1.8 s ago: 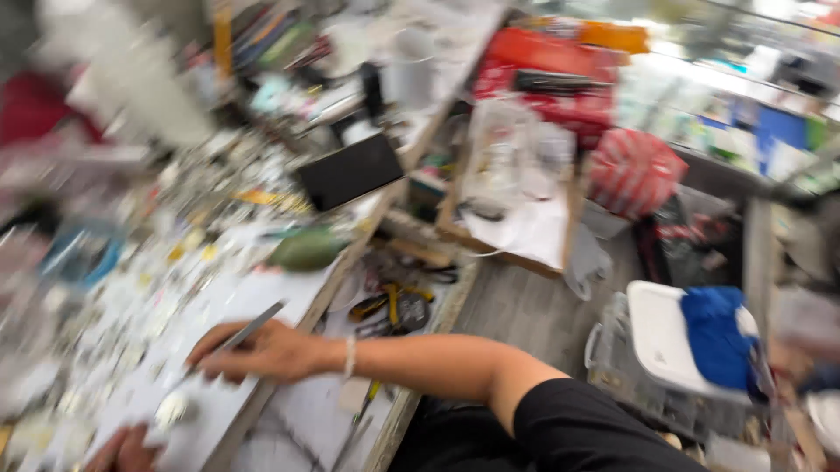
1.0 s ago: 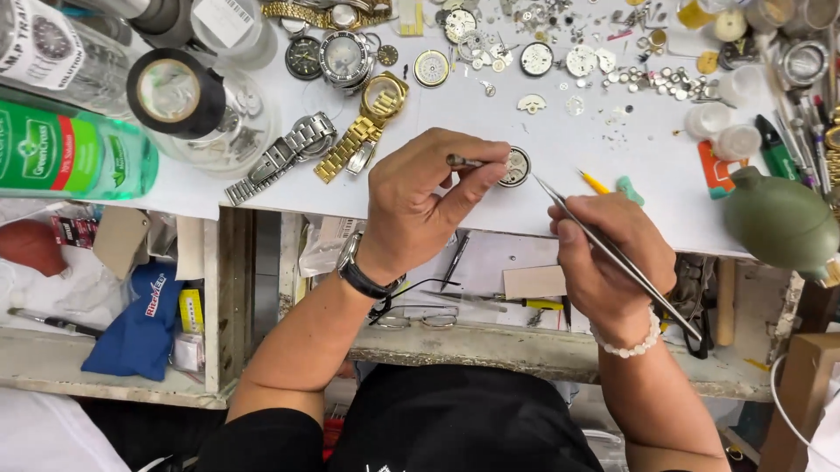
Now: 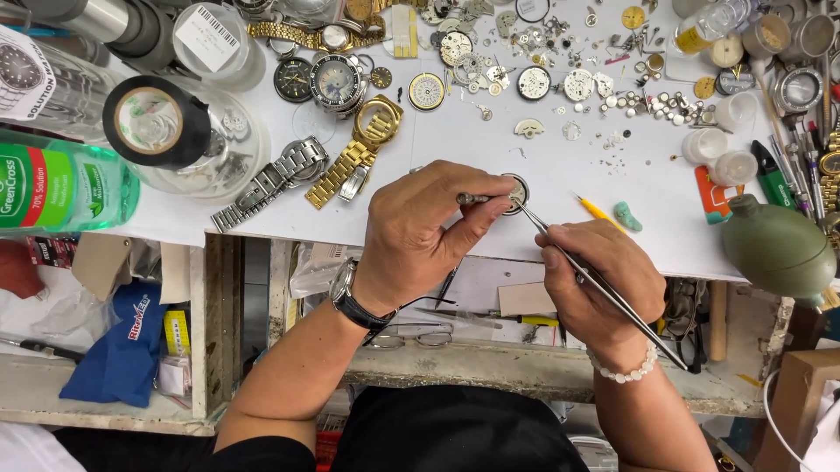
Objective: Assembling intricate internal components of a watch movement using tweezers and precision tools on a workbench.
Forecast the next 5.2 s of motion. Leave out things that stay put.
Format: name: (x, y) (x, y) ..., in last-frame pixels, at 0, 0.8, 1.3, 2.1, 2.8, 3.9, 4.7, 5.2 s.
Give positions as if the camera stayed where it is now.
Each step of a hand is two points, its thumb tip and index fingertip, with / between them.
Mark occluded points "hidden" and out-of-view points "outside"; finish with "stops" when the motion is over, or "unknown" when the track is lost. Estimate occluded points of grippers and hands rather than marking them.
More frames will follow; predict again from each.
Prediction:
steel tweezers: (601, 285) (680, 266) (644, 257) (661, 229) (672, 257) (673, 258) (681, 197) (680, 217)
small metal precision screwdriver: (482, 198) (466, 190) (467, 192) (469, 190) (469, 192) (471, 192) (470, 191) (471, 199)
left hand: (505, 199)/(512, 180) (498, 195)/(504, 177) (499, 193)/(504, 178) (501, 196)/(506, 178) (498, 194)/(506, 179) (501, 194)/(507, 179) (498, 200)/(499, 182) (494, 203)/(498, 189)
right hand: (543, 245)/(552, 229) (657, 230)/(683, 216) (626, 222)/(644, 210) (621, 206)/(639, 191) (653, 231)/(676, 221) (654, 225)/(665, 220) (654, 181)/(643, 162) unknown

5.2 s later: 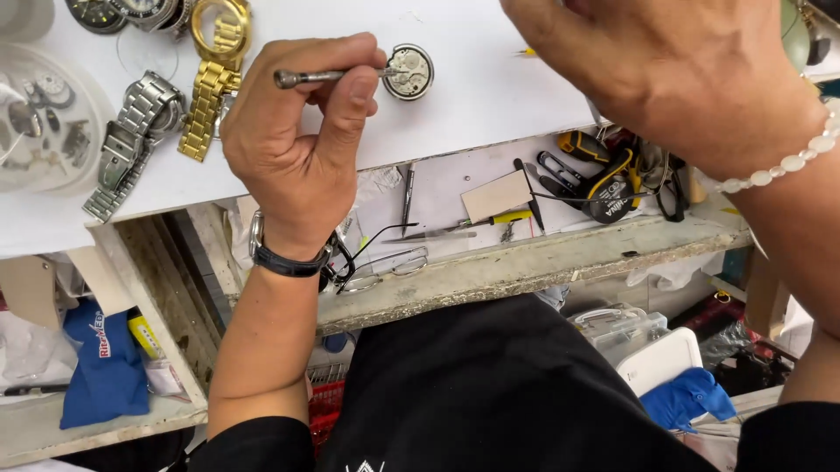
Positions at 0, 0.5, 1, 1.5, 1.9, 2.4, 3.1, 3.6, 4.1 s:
steel tweezers: (605, 23) (611, 52) (616, 77) (615, 86) (591, 94) (577, 86) (530, 139) (520, 142) (521, 145)
small metal precision screwdriver: (331, 76) (319, 77) (322, 70) (325, 57) (324, 63) (326, 66) (325, 66) (344, 62) (346, 64)
left hand: (358, 71)/(364, 54) (359, 81)/(362, 56) (359, 69)/(361, 43) (361, 60)/(360, 33) (361, 63)/(362, 38) (364, 62)/(363, 41) (361, 69)/(355, 45) (379, 67)/(369, 42) (378, 65)/(368, 42)

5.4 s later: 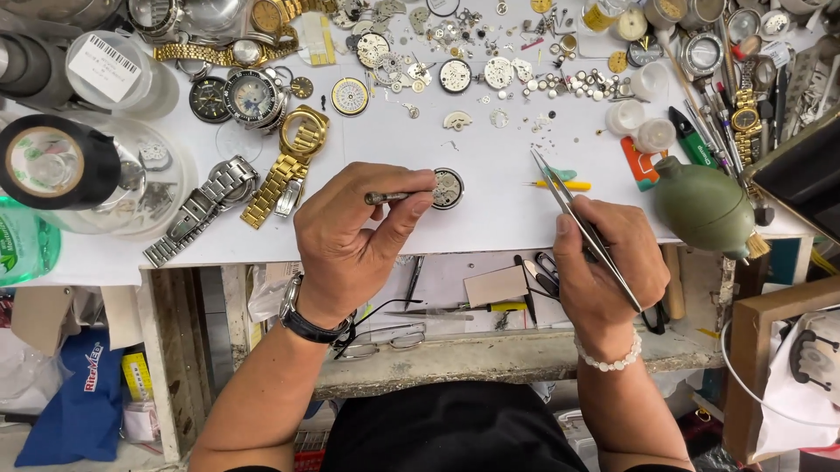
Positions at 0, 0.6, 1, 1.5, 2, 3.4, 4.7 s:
steel tweezers: (587, 232) (578, 265) (537, 269) (533, 265) (530, 266) (481, 359) (329, 185)
small metal precision screwdriver: (398, 195) (392, 196) (398, 194) (403, 193) (402, 194) (460, 309) (501, 186)
left hand: (424, 197)/(423, 182) (418, 203)/(421, 186) (422, 202)/(419, 187) (426, 198)/(422, 187) (424, 199)/(421, 187) (456, 317)/(466, 311) (410, 199)/(396, 184)
right hand: (569, 214)/(580, 207) (554, 246)/(564, 231) (515, 262)/(524, 247) (510, 256)/(520, 244) (507, 257)/(519, 243) (505, 396)/(495, 387) (494, 190)/(549, 161)

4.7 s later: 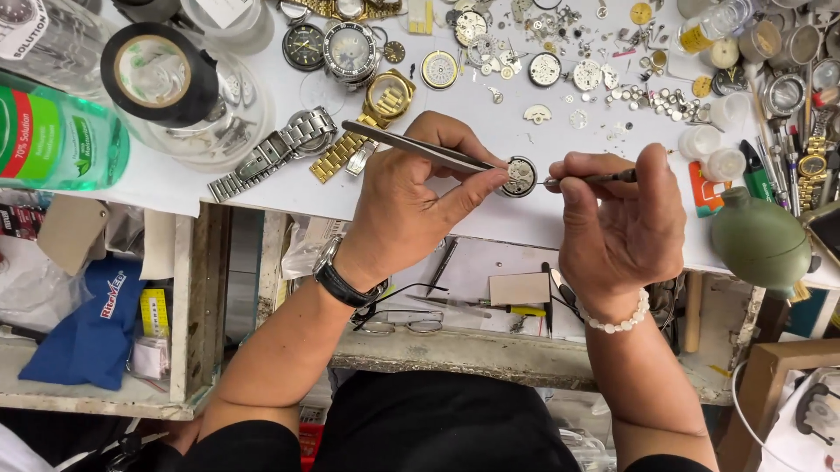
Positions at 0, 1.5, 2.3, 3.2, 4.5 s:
small metal precision screwdriver: (593, 178) (563, 184) (555, 184) (576, 190) (555, 190)
right hand: (577, 183)/(661, 159) (553, 185)/(606, 165) (560, 178)/(581, 152) (574, 194)/(633, 171) (561, 194)/(610, 167)

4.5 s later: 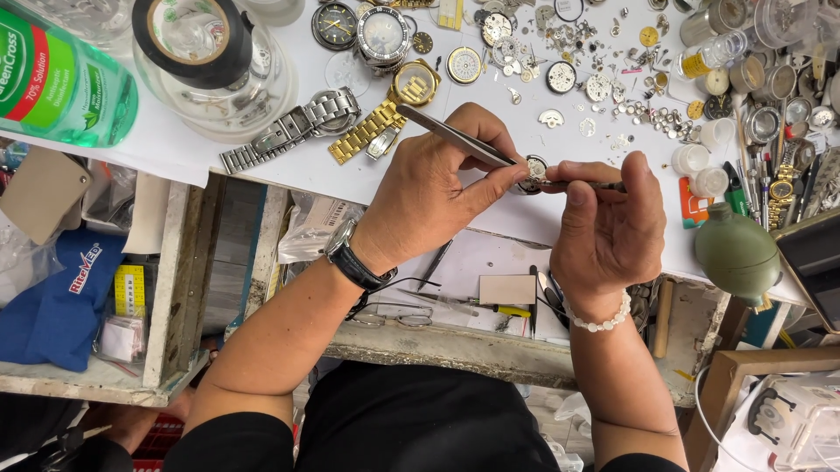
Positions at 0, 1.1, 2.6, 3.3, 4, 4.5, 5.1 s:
small metal precision screwdriver: (581, 185) (578, 186) (570, 181) (565, 179) (561, 184) (592, 188) (583, 186)
right hand: (584, 190)/(641, 164) (582, 190)/(639, 166) (585, 175)/(611, 150) (576, 175)/(599, 156) (570, 178)/(592, 167) (599, 194)/(659, 169) (593, 193)/(644, 165)

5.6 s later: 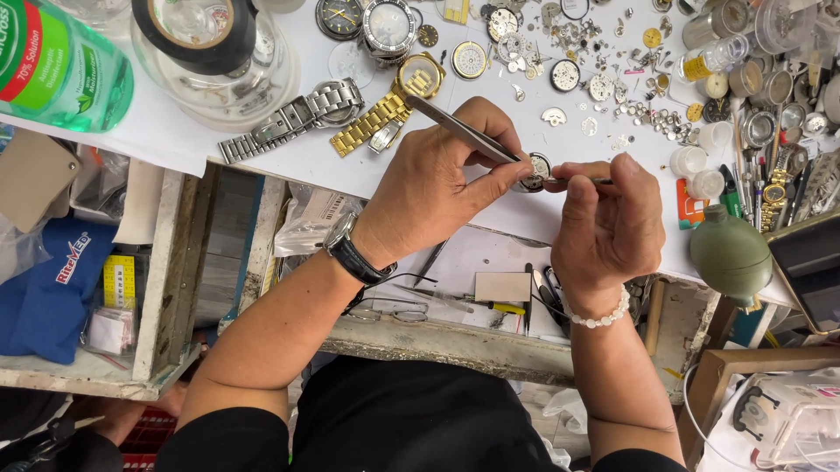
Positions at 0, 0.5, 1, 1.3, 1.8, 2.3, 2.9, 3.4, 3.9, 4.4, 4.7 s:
steel tweezers: (466, 130) (451, 123) (451, 120) (452, 122) (454, 122) (456, 123) (458, 126) (460, 126) (449, 129) (603, 338) (702, 281)
small metal precision screwdriver: (577, 181) (607, 166) (593, 168) (590, 169) (586, 165) (584, 164) (592, 167) (604, 164) (687, 183) (688, 247) (688, 247)
left hand: (530, 171)/(510, 154) (522, 152)/(508, 140) (519, 152)/(504, 139) (518, 154)/(504, 140) (520, 154)/(505, 140) (525, 154)/(511, 141) (530, 155)/(514, 143) (530, 155)/(516, 139) (522, 151)/(513, 132) (566, 361)/(543, 329) (561, 231)/(570, 130)
right hand: (585, 184)/(626, 164) (614, 176)/(679, 144) (597, 178)/(654, 146) (597, 178)/(653, 146) (586, 166)/(627, 140) (589, 158)/(619, 137) (594, 156)/(623, 143) (595, 157)/(626, 134) (643, 173)/(725, 156) (596, 361)/(597, 287) (707, 278)/(681, 255)

